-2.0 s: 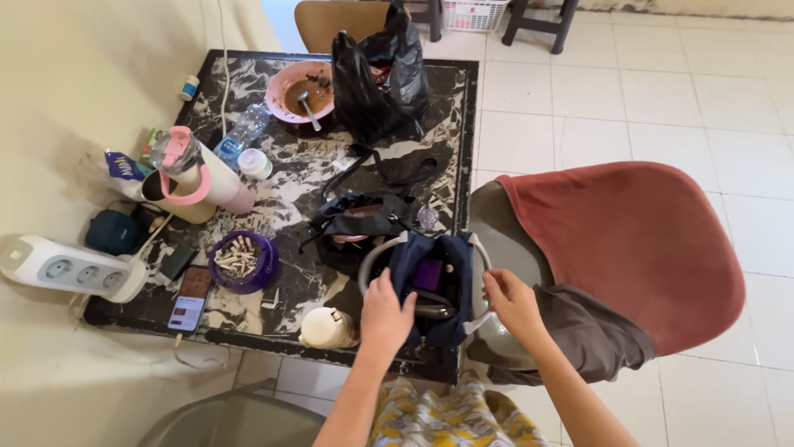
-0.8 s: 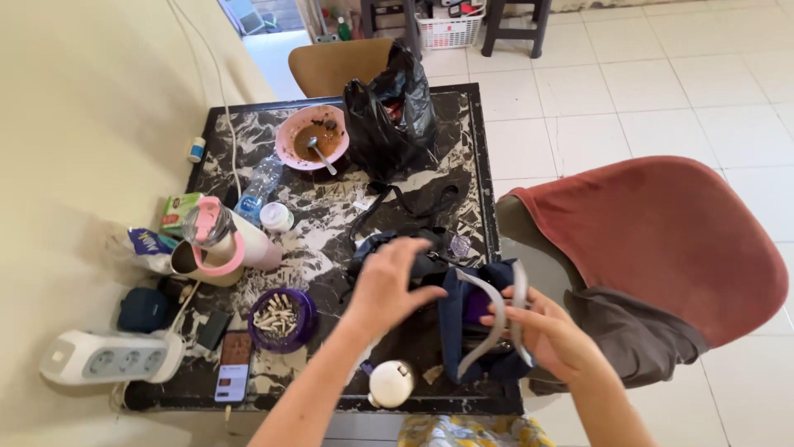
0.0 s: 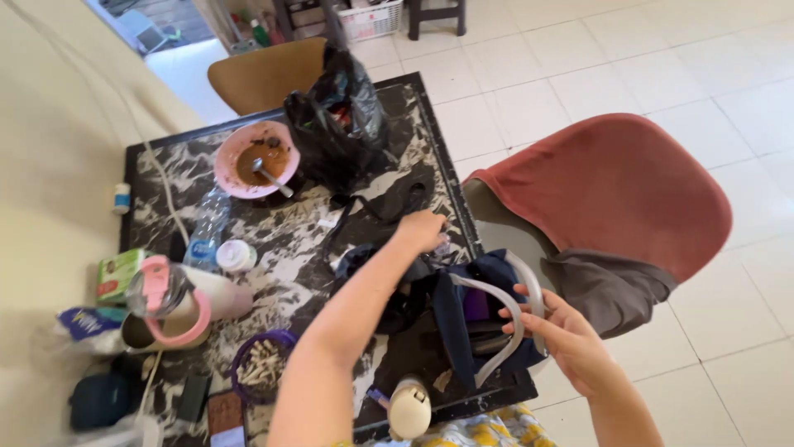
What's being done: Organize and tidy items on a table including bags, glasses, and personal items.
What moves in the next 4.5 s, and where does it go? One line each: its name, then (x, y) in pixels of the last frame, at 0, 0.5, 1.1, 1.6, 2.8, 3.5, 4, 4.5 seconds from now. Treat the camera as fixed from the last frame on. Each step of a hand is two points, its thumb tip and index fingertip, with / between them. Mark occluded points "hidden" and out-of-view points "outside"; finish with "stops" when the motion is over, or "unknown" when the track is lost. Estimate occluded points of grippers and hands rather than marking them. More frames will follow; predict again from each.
navy bag with gray handles: (484, 315) (490, 313) (485, 319) (489, 327) outside hidden hidden hidden
clear purple hair clip: (440, 245) (445, 219) (457, 269) (488, 291) outside hidden hidden hidden
left hand: (448, 242)/(442, 230) (457, 233)/(436, 217) (449, 287)/(455, 253) (475, 313)/(494, 270) outside unknown
right hand: (527, 316)/(515, 290) (526, 315)/(514, 290) (527, 314)/(511, 291) (522, 317)/(510, 292) outside unknown

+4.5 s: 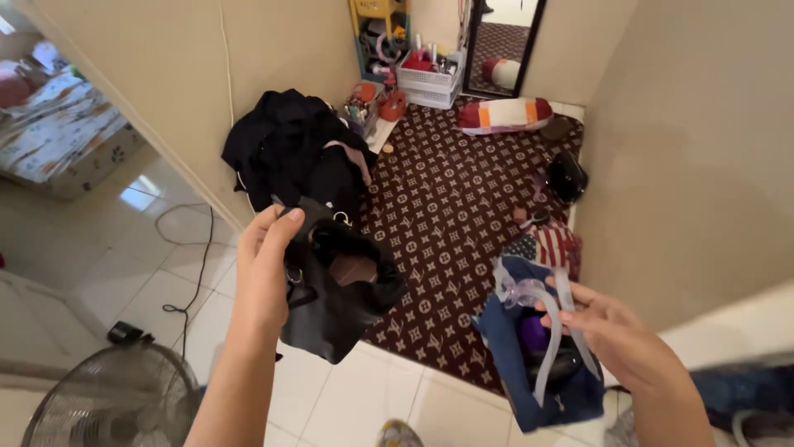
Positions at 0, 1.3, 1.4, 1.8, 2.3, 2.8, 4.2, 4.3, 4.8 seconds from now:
navy bag with gray handles: (541, 345) (504, 141) (508, 137) (491, 118) (467, 86) (420, 50) (550, 69) (550, 69) hidden
black handbag with strap: (335, 283) (369, 43) (370, 29) outside (355, 13) (368, 66) (557, 92) (557, 92) hidden
clear purple hair clip: (521, 292) (504, 100) (506, 96) (478, 79) (462, 42) (404, 10) hidden hidden hidden
left hand: (295, 215)/(303, 228) (356, 11)/(358, 19) outside/(359, 3) outside outside (376, 80)/(355, 85) (536, 137)/(528, 151) (534, 138)/(529, 154) (582, 145)/(579, 157)
right hand: (564, 314)/(547, 286) (528, 101)/(526, 99) (537, 92)/(535, 95) (501, 67)/(495, 72) (479, 37)/(480, 41) (416, 6)/(411, 3) (538, 90)/(535, 74) (535, 93)/(531, 80) (545, 104)/(539, 94)

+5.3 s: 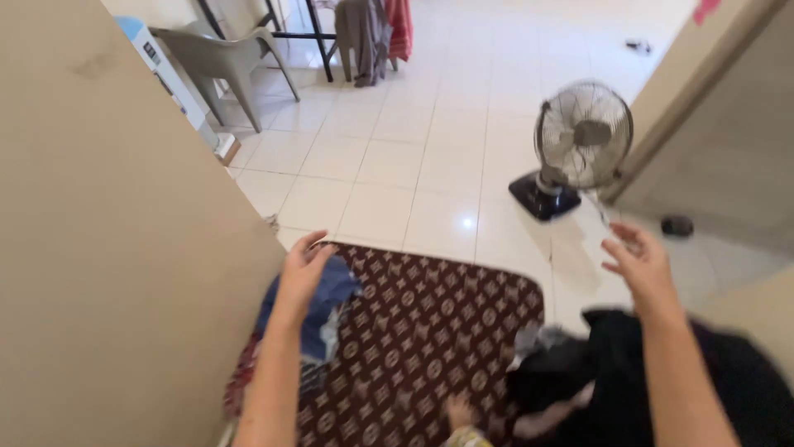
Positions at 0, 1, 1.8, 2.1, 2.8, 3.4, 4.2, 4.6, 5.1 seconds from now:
gray garment: (362, 37) (362, 37) (362, 37) (362, 37) (375, 32) (309, 2) (193, 27) outside (70, 76)
left hand: (330, 254)/(327, 239) (357, 39)/(355, 44) outside outside (310, 29)/(306, 31) outside/(302, 4) outside outside (74, 38)/(75, 37)
right hand: (608, 247)/(612, 227) (510, 40)/(510, 46) outside outside (382, 14)/(389, 21) outside outside outside outside

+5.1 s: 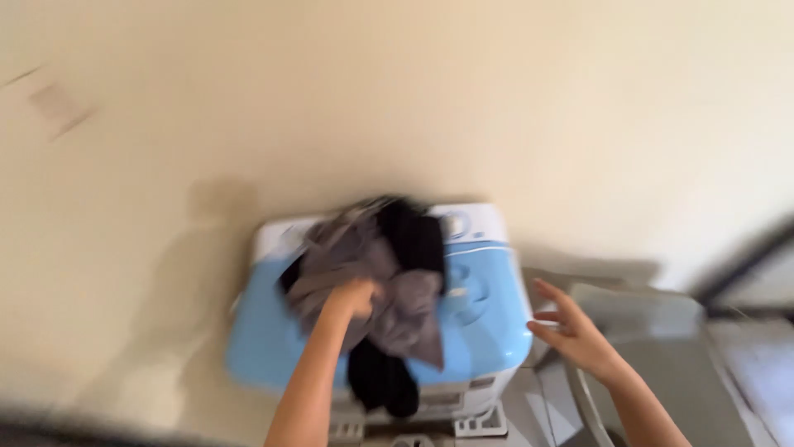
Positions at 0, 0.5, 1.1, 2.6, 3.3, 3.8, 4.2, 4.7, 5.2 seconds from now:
left hand: (367, 306)/(381, 296) (675, 325)/(697, 305) outside outside outside outside outside outside outside
right hand: (531, 323)/(540, 281) outside outside outside outside outside outside outside outside

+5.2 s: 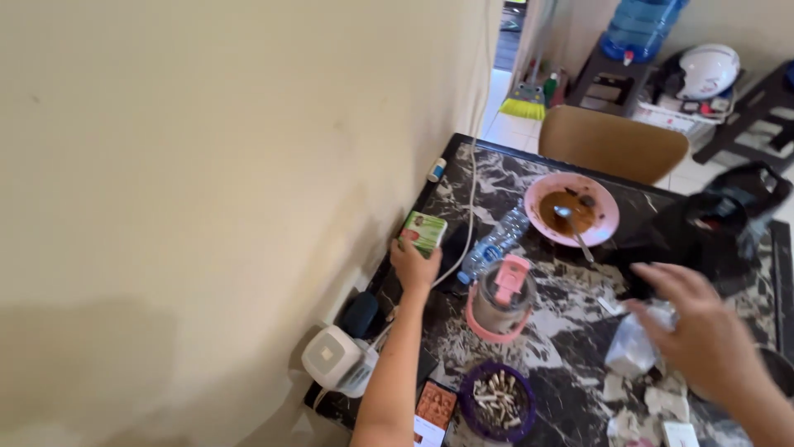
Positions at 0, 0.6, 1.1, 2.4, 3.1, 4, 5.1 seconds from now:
green tissue pack: (422, 232) (420, 239) (392, 265) stops
tumbler with pink lid and handle: (501, 299) (497, 300) (563, 313) (584, 314) stops
black face mask: (454, 252) (454, 252) (454, 252) (576, 283) outside (681, 399) (658, 394)
cigarette pack: (680, 436) (680, 436) (680, 436) (680, 436) (680, 436) (677, 431) (426, 266)
left hand: (436, 248)/(407, 230) (424, 260)/(426, 232) (405, 288)/(397, 261) (562, 290)/(577, 237) outside (682, 405)/(676, 361) (434, 261)/(412, 254)
right hand: (637, 301)/(650, 260) (486, 313)/(479, 268) (548, 318)/(546, 269) (645, 270)/(633, 274) outside outside/(683, 421) outside/(738, 444)

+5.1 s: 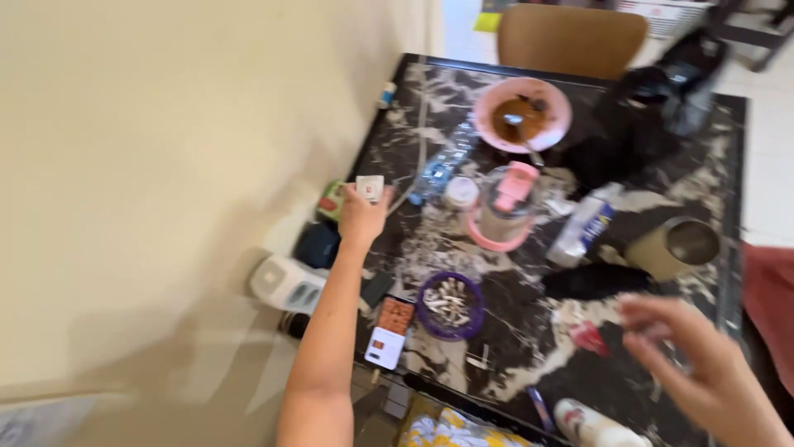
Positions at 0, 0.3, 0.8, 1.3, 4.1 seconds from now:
cigarette pack: (370, 189) (359, 194) (353, 187) (337, 192) (337, 192)
left hand: (374, 182)/(353, 179) (373, 209)/(345, 191) (367, 202)/(349, 182) (395, 209)/(357, 177) (204, 281)/(192, 277)
right hand: (639, 343)/(633, 303) (549, 399)/(547, 363) (536, 412)/(539, 384) (485, 331)/(488, 311) (396, 173)/(391, 158)

